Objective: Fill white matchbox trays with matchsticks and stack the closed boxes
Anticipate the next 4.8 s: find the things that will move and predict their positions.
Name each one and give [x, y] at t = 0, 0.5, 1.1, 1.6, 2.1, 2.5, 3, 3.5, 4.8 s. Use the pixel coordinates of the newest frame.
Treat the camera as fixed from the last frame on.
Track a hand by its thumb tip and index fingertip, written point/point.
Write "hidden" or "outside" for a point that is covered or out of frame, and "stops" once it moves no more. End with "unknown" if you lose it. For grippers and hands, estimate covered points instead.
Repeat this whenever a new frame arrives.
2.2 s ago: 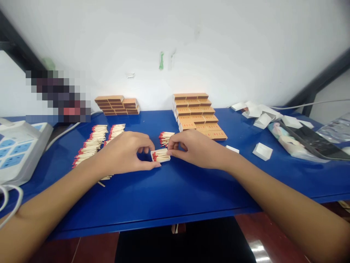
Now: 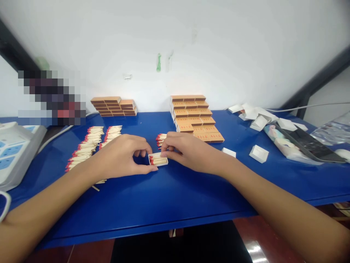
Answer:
right hand: [164, 153]/[166, 156] [169, 148]/[172, 151] [169, 146]/[171, 148] [170, 146]/[174, 149] [165, 150]/[170, 154] [168, 153]/[169, 153] [165, 151]/[167, 157] [168, 152]/[172, 157] [163, 153]/[162, 156]

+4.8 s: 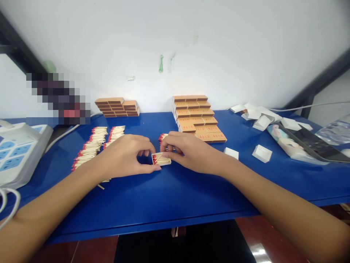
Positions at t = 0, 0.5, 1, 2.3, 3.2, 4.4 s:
right hand: [166, 153]/[165, 155] [167, 154]/[170, 156] [173, 147]/[176, 150] [174, 144]/[175, 147] [173, 151]/[178, 152] [164, 157]/[167, 160]

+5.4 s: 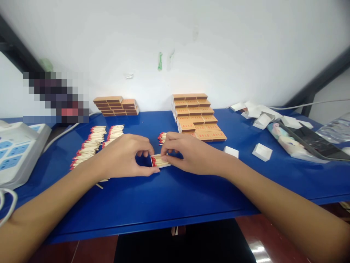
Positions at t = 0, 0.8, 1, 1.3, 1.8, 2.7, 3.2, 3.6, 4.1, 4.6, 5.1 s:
right hand: [167, 157]/[166, 161] [162, 153]/[169, 152] [171, 146]/[177, 146] [172, 148]/[177, 150] [166, 156]/[168, 159] [163, 156]/[166, 157] [162, 155]/[166, 153] [163, 155]/[165, 157] [246, 151]/[239, 143] [219, 162]/[216, 149] [132, 107]/[132, 101]

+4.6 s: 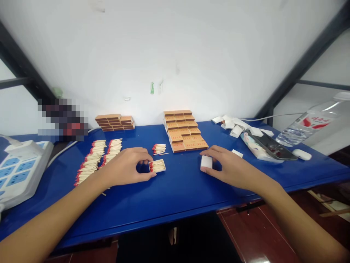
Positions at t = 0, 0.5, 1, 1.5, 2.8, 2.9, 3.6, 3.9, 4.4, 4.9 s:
white matchbox tray: [157, 167] [157, 167] [155, 167] [149, 149] hidden hidden hidden hidden hidden hidden
brown matchbox sleeve: [126, 118] [126, 118] [126, 120] [164, 145] [190, 133] [190, 135] [188, 137] stops
white matchbox tray: [207, 164] [207, 164] [207, 164] [207, 164] [207, 164] [207, 164] [207, 164] [207, 164] [159, 151] [155, 172]
left hand: [155, 173]/[151, 168] [153, 173]/[150, 169] [153, 173]/[149, 168] [148, 155]/[145, 149] [152, 161]/[147, 151] [148, 153]/[144, 148] [139, 147]/[136, 146] [140, 148]/[138, 147] [156, 166]/[153, 137] [147, 154]/[148, 154]
right hand: [203, 167]/[201, 157] [131, 125]/[131, 119] [127, 126]/[130, 118] [168, 152]/[165, 143] [188, 140]/[188, 132] [193, 143]/[191, 134] [168, 143]/[169, 143] [191, 153]/[197, 149] [159, 151]/[151, 150] [148, 170]/[153, 159]

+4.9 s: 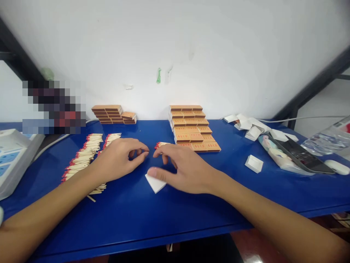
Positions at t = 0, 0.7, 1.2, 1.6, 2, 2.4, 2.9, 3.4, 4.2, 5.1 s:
white matchbox tray: [156, 182] [156, 154] [154, 170] [155, 170] [155, 169] [154, 168] stops
red-tipped matchstick: [167, 155] [167, 155] [167, 155] [167, 155] [161, 156] [162, 157] [162, 155] [156, 169] [156, 170] hidden
left hand: [147, 153]/[149, 154] [155, 164]/[155, 153] [151, 179]/[151, 168] [151, 179]/[147, 170] [151, 178]/[147, 168] [150, 176]/[147, 167] [151, 174]/[147, 165] stops
right hand: [148, 176]/[155, 160] [156, 161]/[162, 154] [170, 154]/[171, 153] [168, 154]/[170, 156] [165, 154]/[168, 155] [165, 155]/[169, 156] [165, 152]/[170, 154] [158, 164]/[163, 164] [165, 151]/[167, 155] [167, 152]/[170, 156]

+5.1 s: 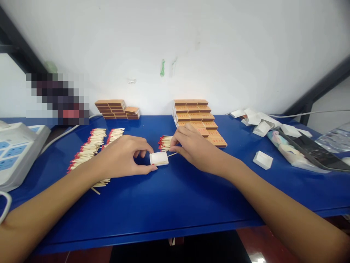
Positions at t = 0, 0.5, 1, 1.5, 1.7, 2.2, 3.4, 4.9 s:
right hand: [171, 146]/[175, 151] [165, 158]/[166, 162] [173, 154]/[178, 157] [170, 149]/[174, 151] [171, 149]/[175, 151] [166, 154]/[170, 156] [167, 158]/[170, 161] [166, 157]/[168, 158]

